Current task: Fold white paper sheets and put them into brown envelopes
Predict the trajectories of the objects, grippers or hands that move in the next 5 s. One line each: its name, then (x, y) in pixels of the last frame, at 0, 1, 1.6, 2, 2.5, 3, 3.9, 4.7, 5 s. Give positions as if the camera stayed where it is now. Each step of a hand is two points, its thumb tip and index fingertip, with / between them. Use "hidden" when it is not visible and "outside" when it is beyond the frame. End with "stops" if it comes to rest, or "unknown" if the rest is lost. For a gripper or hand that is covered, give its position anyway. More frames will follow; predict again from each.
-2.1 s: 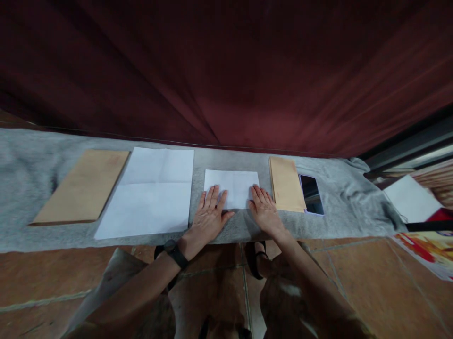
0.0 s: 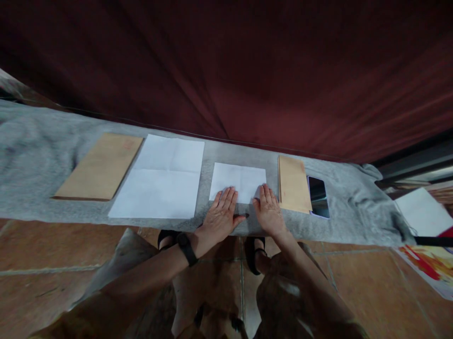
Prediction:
left hand: (243, 218)/(237, 194) (245, 218)/(239, 195) (244, 223)/(242, 199) (241, 229)/(238, 205) (242, 224)/(239, 203) (234, 214)/(234, 196) (224, 209)/(217, 190) (231, 198)/(235, 182) (228, 193)/(227, 177)
right hand: (255, 201)/(261, 188) (266, 185)/(263, 190) (256, 198)/(259, 196) (255, 199)/(256, 200) (260, 201)/(259, 203) (241, 202)/(236, 190) (244, 210)/(252, 193) (232, 197)/(234, 182) (235, 195)/(238, 182)

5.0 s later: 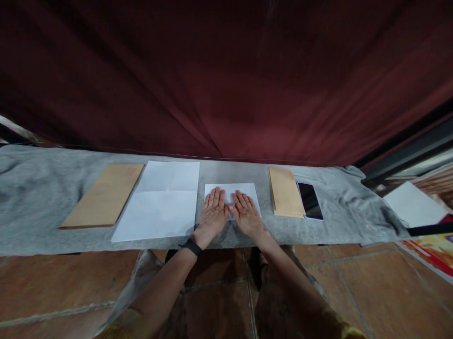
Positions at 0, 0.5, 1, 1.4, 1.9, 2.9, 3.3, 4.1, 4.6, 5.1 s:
left hand: (225, 206)/(223, 192) (222, 206)/(216, 192) (234, 229)/(232, 210) (233, 240)/(229, 217) (230, 239)/(226, 217) (232, 240)/(224, 215) (232, 238)/(224, 217) (233, 223)/(230, 205) (234, 212)/(231, 198) (234, 214)/(231, 199)
right hand: (232, 208)/(233, 195) (245, 203)/(250, 190) (247, 203)/(253, 190) (238, 212)/(240, 197) (236, 231)/(237, 211) (249, 223)/(252, 207) (231, 222)/(231, 204) (241, 210)/(243, 196) (240, 205)/(241, 194) (234, 201)/(234, 190)

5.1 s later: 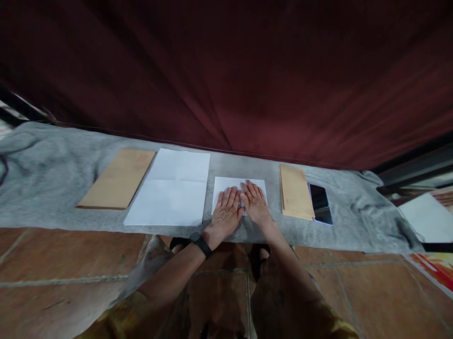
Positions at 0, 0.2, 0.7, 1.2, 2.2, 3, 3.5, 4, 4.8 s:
left hand: (241, 209)/(240, 194) (241, 211)/(239, 194) (245, 225)/(248, 209) (247, 227)/(247, 210) (238, 217)/(240, 199) (241, 215)/(242, 206) (243, 218)/(244, 206) (242, 220)/(241, 204) (243, 226)/(239, 206)
right hand: (242, 196)/(242, 185) (250, 195)/(253, 183) (259, 190)/(265, 180) (262, 190)/(266, 188) unknown

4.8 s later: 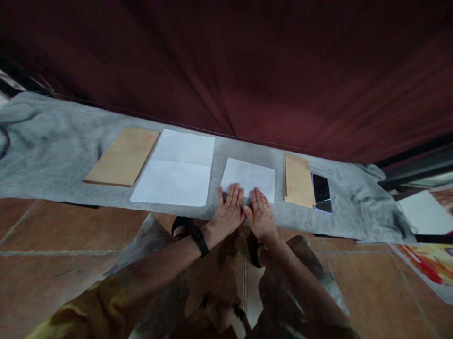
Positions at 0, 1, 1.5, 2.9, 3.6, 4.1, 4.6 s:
small folded white paper: (248, 180) (249, 180) (248, 179) (258, 189) (250, 191) (250, 183) (249, 182)
left hand: (245, 209)/(242, 191) (241, 198)/(241, 183) (246, 200)/(242, 184) (232, 197)/(254, 191) (227, 201)/(238, 198) (236, 191)/(232, 194) (234, 190)/(230, 196)
right hand: (245, 208)/(251, 192) (251, 198)/(254, 186) (269, 186)/(274, 177) (271, 193)/(268, 188) (268, 203)/(262, 199) (266, 192)/(266, 200) (265, 190)/(266, 194)

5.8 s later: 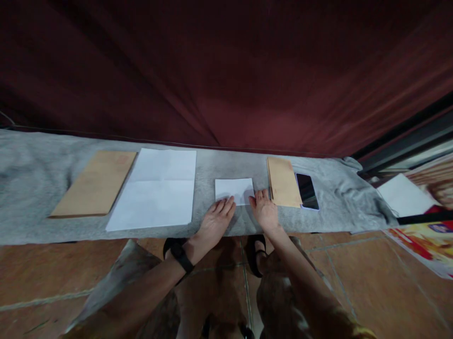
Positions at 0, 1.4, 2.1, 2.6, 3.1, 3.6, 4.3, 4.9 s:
left hand: (227, 215)/(236, 206) (239, 236)/(232, 209) (234, 231)/(219, 207) (242, 227)/(235, 203) (238, 226)/(234, 204) (242, 228)/(235, 204) (231, 217)/(230, 200) (229, 197)/(222, 182)
right hand: (251, 198)/(254, 198) (235, 221)/(236, 202) (245, 220)/(250, 200) (247, 215)/(248, 199) (232, 214)/(231, 198) (240, 197)/(242, 184) (233, 210)/(231, 195) (234, 211)/(234, 195)

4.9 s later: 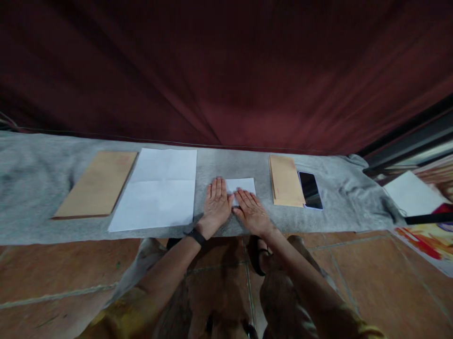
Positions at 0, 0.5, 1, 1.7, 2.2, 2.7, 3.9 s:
small folded white paper: (236, 192) (236, 191) (235, 192) (235, 191) (235, 191) (236, 191) (226, 182)
left hand: (231, 196)/(223, 182) (223, 196)/(216, 181) (231, 205)/(229, 188) (239, 224)/(232, 201) (239, 224)/(229, 201) (238, 225)/(225, 201) (231, 193)/(231, 194)
right hand: (235, 210)/(235, 194) (245, 205)/(246, 191) (244, 202)/(248, 187) (252, 198)/(256, 186) (254, 195)/(255, 190) (254, 193)/(255, 195) (244, 194)/(247, 195)

